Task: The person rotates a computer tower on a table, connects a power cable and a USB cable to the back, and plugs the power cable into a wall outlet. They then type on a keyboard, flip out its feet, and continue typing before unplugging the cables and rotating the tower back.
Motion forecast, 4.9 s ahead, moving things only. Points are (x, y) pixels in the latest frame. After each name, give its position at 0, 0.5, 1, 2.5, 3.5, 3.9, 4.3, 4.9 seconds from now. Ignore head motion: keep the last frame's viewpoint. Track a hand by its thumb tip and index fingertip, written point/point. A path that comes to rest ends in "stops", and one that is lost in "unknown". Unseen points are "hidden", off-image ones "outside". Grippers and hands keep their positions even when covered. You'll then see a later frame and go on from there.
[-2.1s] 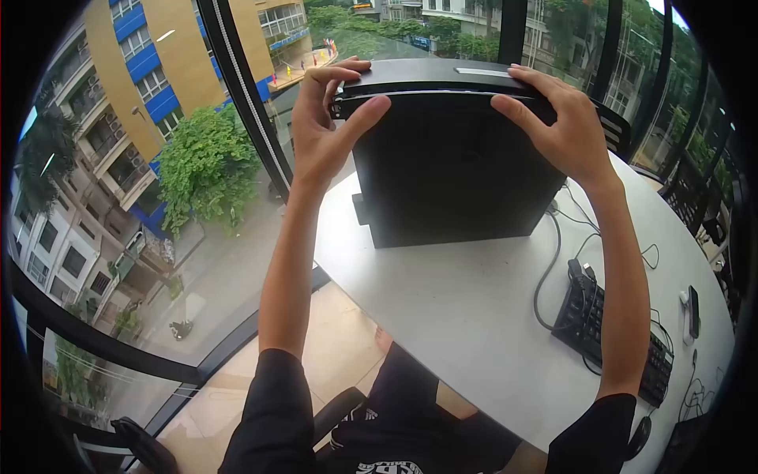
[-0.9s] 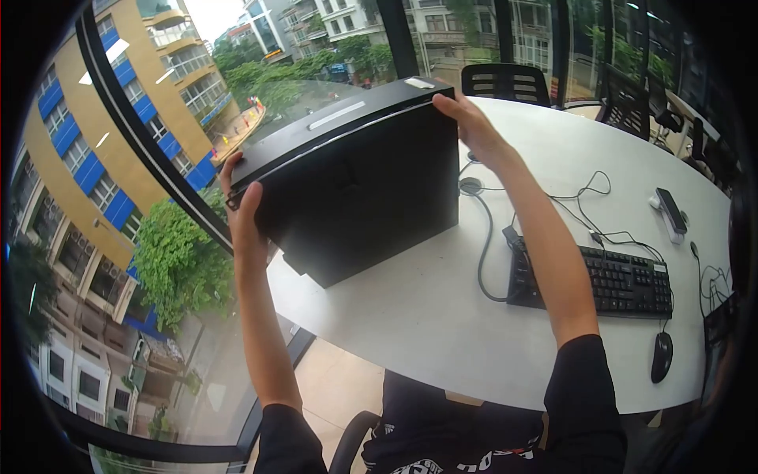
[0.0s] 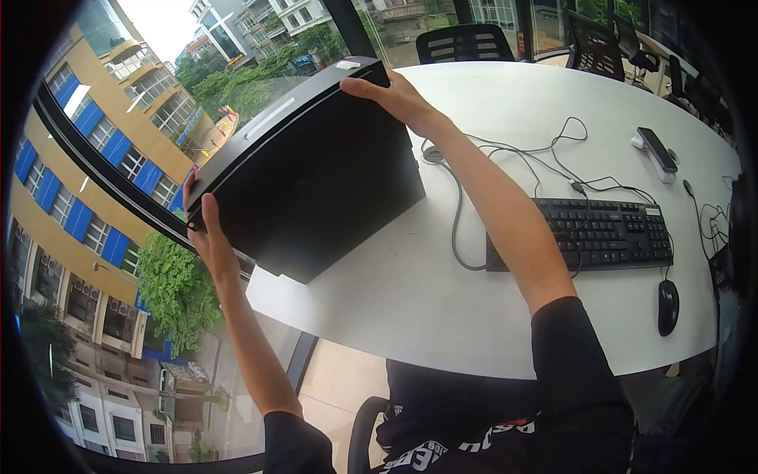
black computer tower: (314, 178) (307, 181) (299, 186) (312, 190) (304, 193) (297, 188) stops
left hand: (205, 192)/(193, 176) (224, 189)/(192, 177) (228, 179)/(191, 142) (277, 179)/(236, 132) (271, 240)/(249, 210) (275, 231)/(253, 213) (283, 219)/(250, 212) (297, 239)/(266, 224)
right hand: (340, 92)/(374, 68) (341, 87)/(348, 83) (342, 93)/(347, 59) (341, 92)/(356, 83) (352, 128)/(384, 117) (345, 120)/(375, 101) (332, 113)/(355, 93) (325, 92)/(360, 84)

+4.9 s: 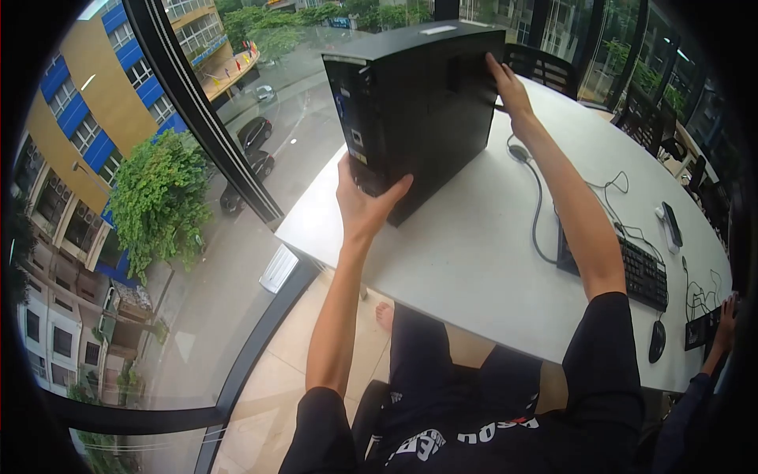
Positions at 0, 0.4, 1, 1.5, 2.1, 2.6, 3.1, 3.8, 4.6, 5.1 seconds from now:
black computer tower: (415, 118) (430, 115) (483, 120) (483, 159) (512, 156) (513, 145) (541, 144) (536, 152) hidden hidden
thick black power cable: (534, 231) (534, 231) (534, 231) (534, 231) (534, 231) (534, 231) (532, 231) (569, 217) hidden hidden
left hand: (408, 176)/(364, 148) (467, 186)/(401, 164) (502, 199)/(441, 172) (478, 156)/(449, 125) (531, 149)/(495, 115) (492, 94)/(460, 69) (523, 44)/(544, 69) (524, 37)/(541, 59) unknown
right hand: (487, 54)/(495, 63) (478, 42)/(470, 51) (517, 67)/(499, 63) (507, 188)/(521, 138) (534, 163)/(535, 115) (563, 179)/(572, 175) (570, 221)/(577, 210) (597, 281)/(600, 264) unknown

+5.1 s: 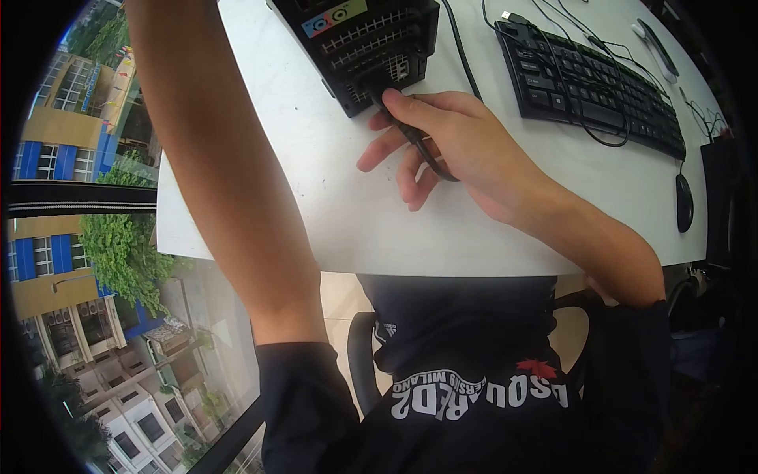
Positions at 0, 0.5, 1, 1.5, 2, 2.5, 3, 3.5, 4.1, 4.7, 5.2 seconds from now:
black computer tower: hidden (359, 28) (348, 2) outside outside outside outside outside outside outside outside
thick black power cable: hidden (472, 72) (473, 74) (470, 86) (474, 85) (469, 98) (475, 131) stops
thin black USB cable: (582, 26) (582, 26) (582, 26) (582, 26) (582, 26) (582, 26) (559, 5) outside (492, 32) outside outside

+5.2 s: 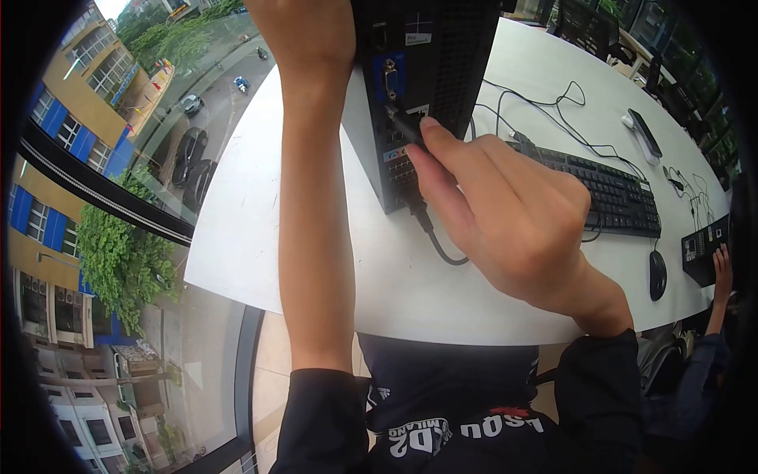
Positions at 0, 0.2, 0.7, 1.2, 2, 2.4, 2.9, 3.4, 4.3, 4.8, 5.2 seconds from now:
black computer tower: (420, 83) (419, 84) (367, 40) (369, 72) (384, 83) (391, 74) (382, 71) (367, 44) (355, 74) stops
thin black USB cable: (420, 136) (419, 143) (499, 163) (441, 180) stops
thin black USB cable: (560, 217) (560, 217) (560, 217) (552, 220) (576, 273) (495, 301) (474, 305) (484, 296) (514, 288) stops
left hand: outside outside outside outside outside outside outside outside (294, 223)/(296, 178) (363, 307)/(364, 273) (369, 312)/(371, 276)
right hand: (437, 165)/(440, 135) (428, 164)/(437, 137) (400, 152)/(427, 151) (534, 139)/(540, 140) (526, 180)/(530, 174) (447, 155)/(468, 156) (446, 156)/(468, 161) (428, 142)/(442, 150) (620, 318)/(617, 303) (619, 322)/(616, 309) (615, 323)/(613, 313)

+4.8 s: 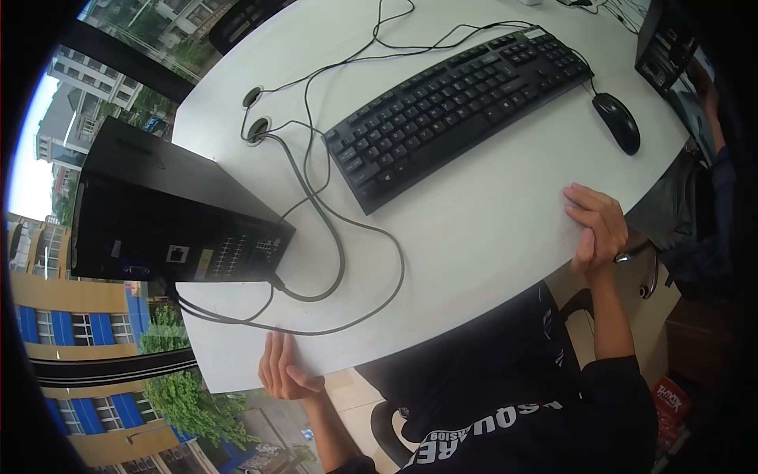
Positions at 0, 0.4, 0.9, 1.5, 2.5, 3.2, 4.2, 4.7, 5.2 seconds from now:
thick black power cable: (338, 243) (338, 243) (338, 243) (414, 240) (393, 243) (417, 262) (405, 234) (416, 241) (423, 242)
left hand: (292, 363)/(285, 335) (295, 366)/(288, 335) (398, 373)/(368, 363) (448, 240)/(442, 224) (412, 238)/(405, 239) (348, 184)/(342, 191) (309, 148)/(302, 147) (317, 146)/(303, 150) (309, 142)/(302, 157)
right hand: (585, 227)/(575, 210) (584, 227)/(576, 216) (529, 286)/(552, 270) (509, 339)/(508, 328) (480, 328)/(480, 324) (426, 349)/(430, 342) (407, 339)/(412, 333) (410, 333)/(414, 326) (411, 330)/(417, 328)

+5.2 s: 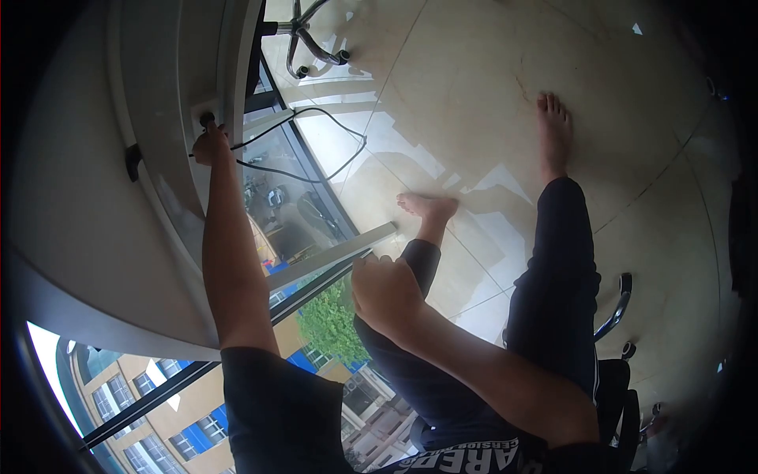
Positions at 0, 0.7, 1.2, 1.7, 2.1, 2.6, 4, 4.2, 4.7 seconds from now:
black computer tower: (112, 313) (112, 313) (112, 313) (112, 313) (112, 313) (112, 313) (116, 260) (108, 316) (102, 336)
thick black power cable: (361, 142) (164, 290) stops
left hand: (211, 119)/(221, 131) (217, 118)/(218, 132) (372, 306)/(338, 285) (248, 432)/(236, 430) (211, 376)/(205, 371) (156, 263)/(169, 250) (143, 240)/(150, 212) (136, 236)/(139, 212) (136, 240)/(136, 221)
right hand: (358, 285)/(366, 280) (397, 261)/(409, 253) (395, 198)/(392, 182) unknown

